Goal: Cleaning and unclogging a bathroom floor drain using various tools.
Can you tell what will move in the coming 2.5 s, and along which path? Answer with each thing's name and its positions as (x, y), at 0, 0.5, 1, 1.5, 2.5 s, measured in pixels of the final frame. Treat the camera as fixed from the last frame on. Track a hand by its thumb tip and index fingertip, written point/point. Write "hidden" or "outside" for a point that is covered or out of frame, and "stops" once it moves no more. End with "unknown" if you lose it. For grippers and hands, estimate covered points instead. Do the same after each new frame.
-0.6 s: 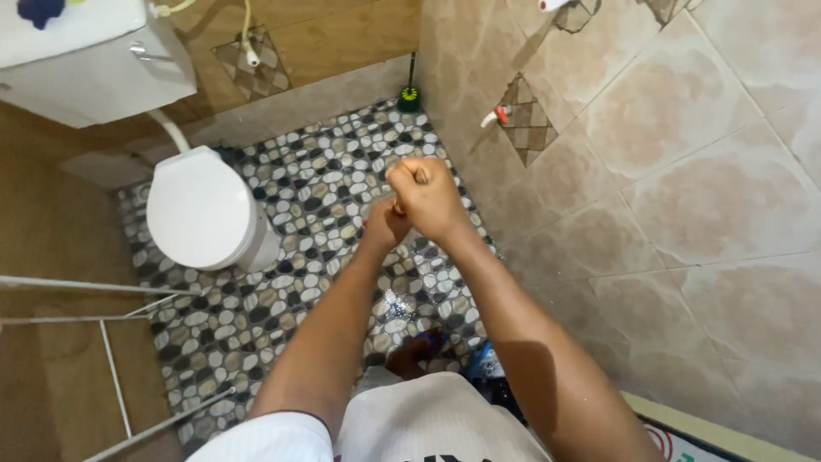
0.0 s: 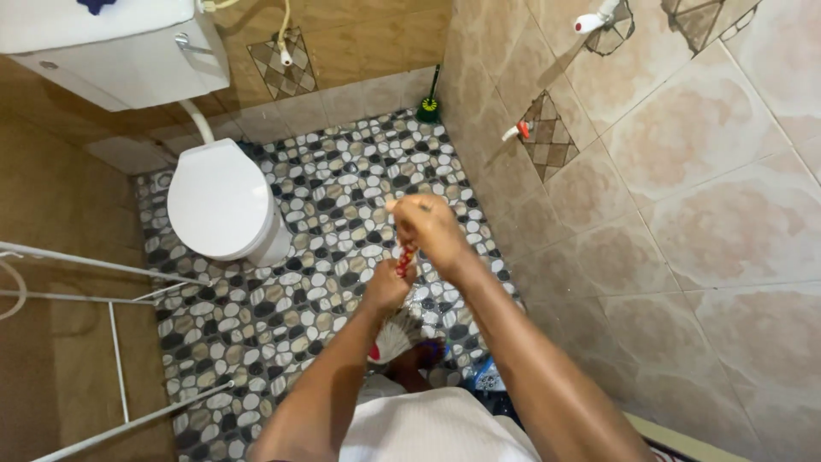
mop with red patterned handle: (402, 273) (363, 230) (376, 236) (363, 255) (294, 224)
left hand: (413, 266)/(408, 279) (397, 211)/(393, 214) (399, 222)/(396, 233) (386, 239)/(387, 254) (326, 215)/(327, 223)
right hand: (388, 207)/(408, 233) (372, 199)/(389, 225) (363, 168)/(388, 194) (333, 185)/(363, 203) (224, 155)/(249, 164)

